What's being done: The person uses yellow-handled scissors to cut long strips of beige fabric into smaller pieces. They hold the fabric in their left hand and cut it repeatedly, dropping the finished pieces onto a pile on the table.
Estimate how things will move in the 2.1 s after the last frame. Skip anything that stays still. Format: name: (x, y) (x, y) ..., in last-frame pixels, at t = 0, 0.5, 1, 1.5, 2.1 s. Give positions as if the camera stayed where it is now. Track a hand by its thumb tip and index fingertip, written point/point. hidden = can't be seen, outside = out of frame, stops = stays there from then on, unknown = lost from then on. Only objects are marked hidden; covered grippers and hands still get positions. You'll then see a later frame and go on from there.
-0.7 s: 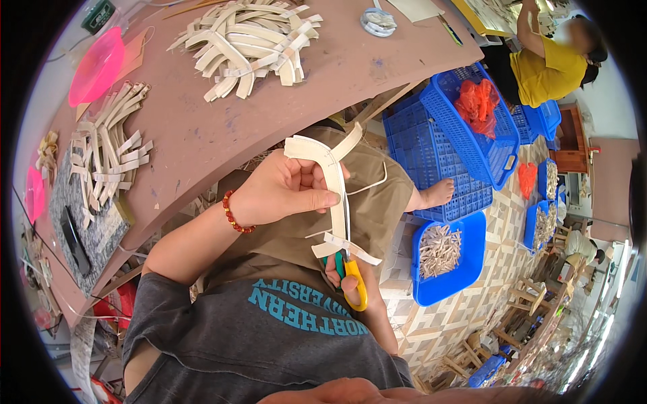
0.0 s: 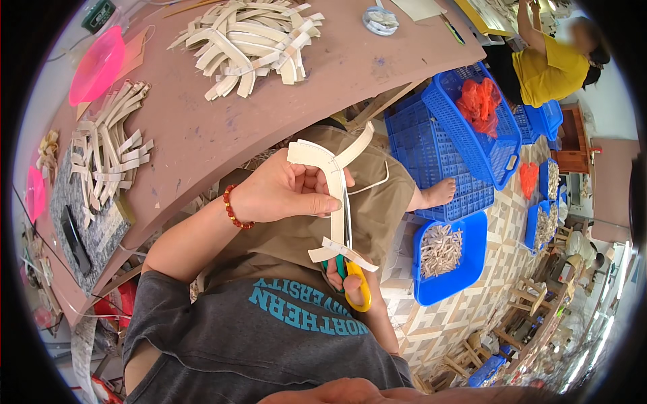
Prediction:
beige fabric strap piece: (336, 187) (338, 178) (341, 188) (338, 191) (325, 197)
left hand: (332, 213)/(347, 184) (330, 185)/(334, 165) (336, 197)/(342, 170) (333, 200)/(345, 173) (323, 183)/(317, 185)

